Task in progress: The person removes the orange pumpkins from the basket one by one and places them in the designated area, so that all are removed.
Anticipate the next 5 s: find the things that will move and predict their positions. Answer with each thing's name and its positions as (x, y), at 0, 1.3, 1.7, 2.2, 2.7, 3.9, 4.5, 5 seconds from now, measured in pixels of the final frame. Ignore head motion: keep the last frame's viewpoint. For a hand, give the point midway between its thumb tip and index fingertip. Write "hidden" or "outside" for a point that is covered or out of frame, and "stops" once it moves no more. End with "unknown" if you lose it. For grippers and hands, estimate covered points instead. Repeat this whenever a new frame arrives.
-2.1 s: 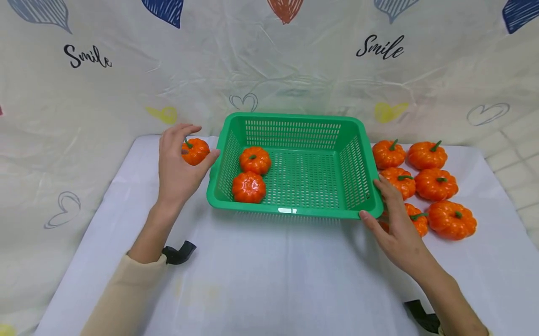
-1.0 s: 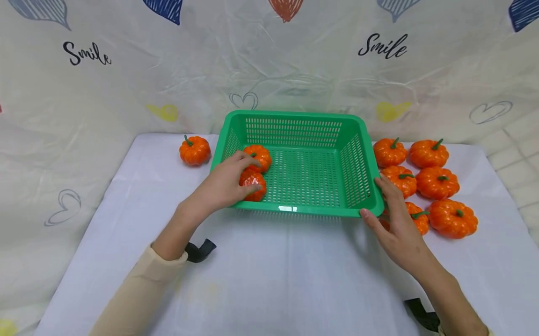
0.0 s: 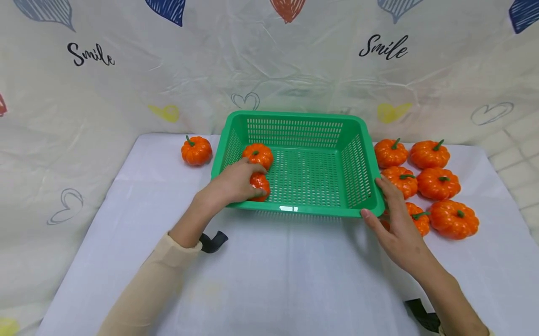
small orange pumpkin: (255, 187) (251, 148) (242, 142) (226, 135) (207, 135) (181, 155) (186, 175) (189, 180)
left hand: (272, 184) (264, 140) (251, 133) (232, 131) (215, 132) (184, 152) (189, 170) (193, 175)

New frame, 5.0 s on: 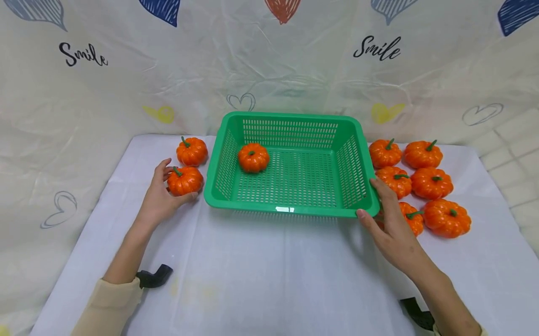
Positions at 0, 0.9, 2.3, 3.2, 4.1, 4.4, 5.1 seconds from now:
small orange pumpkin: (253, 158) (253, 158) (254, 158) (261, 169) (268, 166) (265, 156) (236, 149)
left hand: (188, 176) (185, 147) (263, 153) (269, 167) (278, 164) (274, 154) (244, 147)

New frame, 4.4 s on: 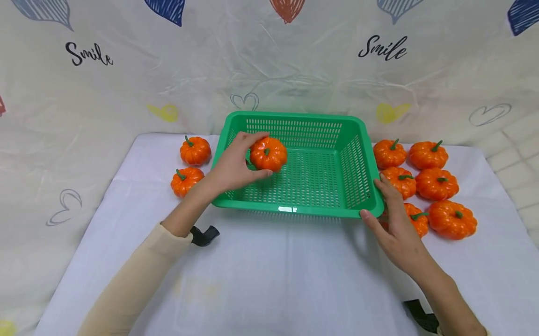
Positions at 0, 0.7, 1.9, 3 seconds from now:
small orange pumpkin: (268, 155) (239, 147) (186, 177) (177, 215)
left hand: (277, 153) (247, 145) (191, 175) (184, 216)

